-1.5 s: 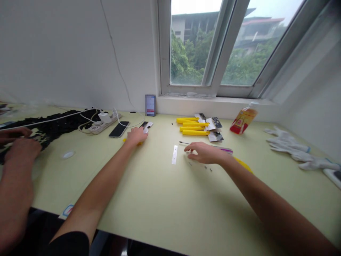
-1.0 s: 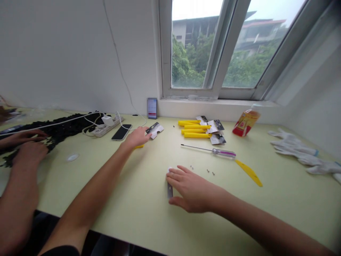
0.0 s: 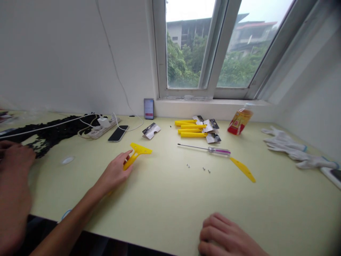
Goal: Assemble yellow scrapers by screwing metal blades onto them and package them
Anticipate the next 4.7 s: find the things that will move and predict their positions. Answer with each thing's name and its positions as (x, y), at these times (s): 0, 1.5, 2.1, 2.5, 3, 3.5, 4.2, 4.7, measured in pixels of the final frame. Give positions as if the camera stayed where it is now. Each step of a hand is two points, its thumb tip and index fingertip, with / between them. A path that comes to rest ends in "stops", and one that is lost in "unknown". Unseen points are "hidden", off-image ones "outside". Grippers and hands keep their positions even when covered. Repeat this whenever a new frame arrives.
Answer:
yellow scraper handle: (132, 158) (166, 177) (167, 180) (167, 181) (168, 183) stops
metal scraper blade: hidden (184, 148) (185, 150) (185, 149) (185, 154) stops
left hand: (133, 163)/(133, 151) (178, 161)/(179, 161) (177, 162)/(178, 162) (178, 164)/(179, 165) (179, 166)/(180, 166) (180, 170)/(181, 169) (180, 169)/(181, 168) (179, 167)/(180, 166)

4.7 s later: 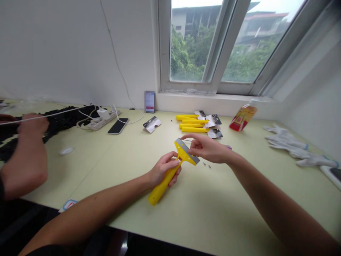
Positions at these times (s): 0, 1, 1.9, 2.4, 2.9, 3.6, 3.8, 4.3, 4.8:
yellow scraper handle: (168, 178) (168, 174) (164, 162) (165, 166) (165, 167) (166, 168) (167, 169) (166, 169) (164, 175)
metal scraper blade: (188, 151) (185, 150) (174, 140) (177, 143) (178, 144) (180, 145) (180, 144) (180, 145) (178, 147)
yellow clamp plate: hidden hidden (246, 162) (213, 129) (198, 137) (184, 142) (180, 145) (179, 147) (176, 149)
left hand: (181, 161)/(181, 161) (180, 159)/(178, 159) (172, 149)/(169, 150) (174, 152)/(172, 152) (174, 152)/(173, 153) (176, 154)/(175, 154) (177, 155)/(175, 154) (177, 155)/(176, 154) (176, 148)/(174, 155)
right hand: (187, 151)/(181, 141) (194, 147)/(187, 138) (238, 161)/(240, 157) (220, 132)/(221, 131) (204, 141)/(200, 135) (188, 145)/(187, 145) (186, 148)/(183, 145) (185, 147)/(182, 147) (182, 150)/(180, 150)

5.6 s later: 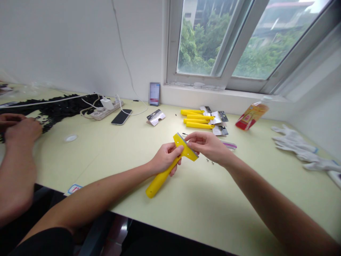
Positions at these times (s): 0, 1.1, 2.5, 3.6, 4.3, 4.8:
yellow scraper handle: (167, 170) (162, 161) (162, 164) (164, 175) (164, 174) (163, 170)
metal scraper blade: (188, 144) (178, 136) (181, 141) (190, 156) (193, 159) (190, 153)
yellow clamp plate: (185, 147) (176, 139) (178, 144) (185, 155) (187, 157) (186, 153)
small metal nut: (193, 157) (193, 157) (190, 154) (183, 147) hidden hidden
left hand: (184, 146)/(182, 153) (179, 141)/(176, 146) (180, 144)/(179, 148) (189, 156)/(184, 160) (190, 159)/(185, 162) (188, 155)/(184, 156)
right hand: (186, 145)/(184, 143) (194, 144)/(191, 142) (191, 153)/(191, 156) (184, 148)/(184, 147) (181, 150)/(179, 143) (183, 152)/(179, 139)

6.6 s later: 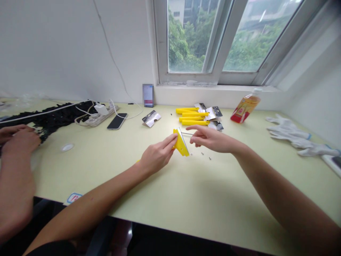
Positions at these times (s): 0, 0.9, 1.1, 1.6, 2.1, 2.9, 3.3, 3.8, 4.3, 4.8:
yellow scraper handle: (161, 153) (165, 152) (165, 152) (165, 152) (160, 149) (164, 162) (164, 163) (164, 163) (160, 157) (158, 156)
metal scraper blade: (183, 142) (186, 142) (185, 142) (186, 143) (173, 129) (177, 135) (177, 136) (177, 135) (169, 130) (163, 130)
yellow clamp plate: (181, 144) (182, 144) (182, 143) (183, 144) (170, 133) (176, 139) (175, 140) (174, 139) (168, 135) (163, 134)
purple-handled screwdriver: (213, 139) (213, 139) (213, 139) (213, 139) (213, 139) (213, 139) (213, 139) (213, 139) (211, 137) (206, 170)
small metal screw: (202, 154) (202, 154) (202, 154) (202, 154) (202, 153) (186, 140) (182, 143) (181, 142) (174, 136) (169, 135)
left hand: (173, 149)/(179, 139) (173, 151)/(181, 141) (173, 150)/(181, 140) (172, 150)/(181, 141) (170, 141)/(173, 132) (176, 143)/(177, 141) (178, 145)/(178, 142) (178, 146)/(178, 141) (172, 141)/(167, 135) (169, 138)/(163, 135)
right hand: (190, 140)/(185, 132) (179, 145)/(177, 136) (182, 140)/(180, 131) (185, 141)/(182, 131) (206, 153)/(201, 150) (190, 143)/(189, 143) (186, 145)/(185, 147) (184, 142)/(186, 140) (205, 139)/(206, 134) (203, 159)/(204, 151)

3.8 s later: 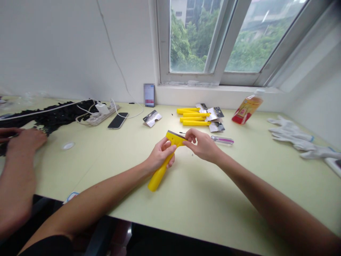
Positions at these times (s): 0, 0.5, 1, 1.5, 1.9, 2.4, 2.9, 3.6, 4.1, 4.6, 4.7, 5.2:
yellow scraper handle: (165, 163) (161, 157) (159, 156) stops
metal scraper blade: (178, 135) (170, 131) (165, 131) (165, 130) (166, 130) (165, 130) (166, 130) (167, 131) (163, 130) (163, 127) stops
yellow clamp plate: (176, 139) (169, 135) (164, 134) (165, 134) (165, 134) (165, 133) (165, 135) (166, 135) (163, 134) (163, 131) stops
purple-handled screwdriver: (214, 139) (213, 138) (207, 171) (206, 178) (209, 169) (215, 130) (216, 140) (213, 135) (207, 127) (213, 126) (211, 125) (210, 123)
small metal screw: (183, 142) (175, 136) (171, 136) (171, 135) (172, 135) (172, 135) (173, 136) (173, 136) (170, 134) (170, 132) stops
left hand: (179, 146)/(179, 141) (173, 141)/(169, 136) (170, 139)/(164, 135) (170, 139)/(165, 135) (170, 140)/(164, 135) (169, 139)/(165, 135) (170, 139)/(166, 135) (170, 140)/(166, 136) (169, 138)/(163, 135) stops
right hand: (185, 143)/(187, 141) (207, 140)/(207, 135) (204, 160)/(206, 152) (208, 170)/(210, 163) (210, 169)/(199, 158) (224, 134)/(213, 129) (217, 142)/(208, 139) (217, 126)/(225, 122) (220, 125)/(214, 116) (237, 115)/(234, 107) (230, 125)/(229, 107) (231, 116)/(231, 104)

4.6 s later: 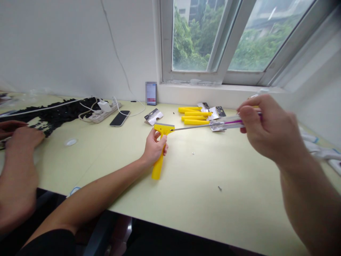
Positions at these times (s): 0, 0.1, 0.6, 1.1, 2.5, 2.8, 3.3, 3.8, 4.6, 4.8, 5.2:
metal scraper blade: (165, 125) (163, 124) (163, 124) (163, 125) (164, 127) (163, 127) (162, 126) (163, 127) (181, 135) (181, 137) (183, 139)
yellow clamp plate: (164, 129) (163, 128) (163, 128) (162, 129) (163, 131) (162, 131) (162, 130) (162, 131) (177, 137) (178, 139) (180, 141)
purple-handled screwdriver: (214, 125) (212, 124) (212, 122) (211, 122) (209, 128) (209, 127) (207, 127) (207, 129) (199, 137) stops
left hand: (170, 135)/(164, 131) (169, 134)/(164, 130) (168, 134)/(163, 131) (168, 135)/(163, 131) (168, 136)/(163, 134) (168, 136)/(164, 132) (167, 135)/(163, 132) (168, 135)/(163, 134) (171, 145)/(178, 137) (169, 149)/(179, 141) (171, 150)/(180, 145)
right hand: (239, 114)/(237, 106) (232, 124)/(231, 106) (233, 115)/(234, 103) (230, 117)/(230, 104) (227, 119)/(222, 114) (222, 122)/(220, 113) (221, 120)/(217, 119) (217, 130)/(214, 120) (202, 142)/(197, 138) (196, 153)/(193, 155) (193, 146)/(193, 147)

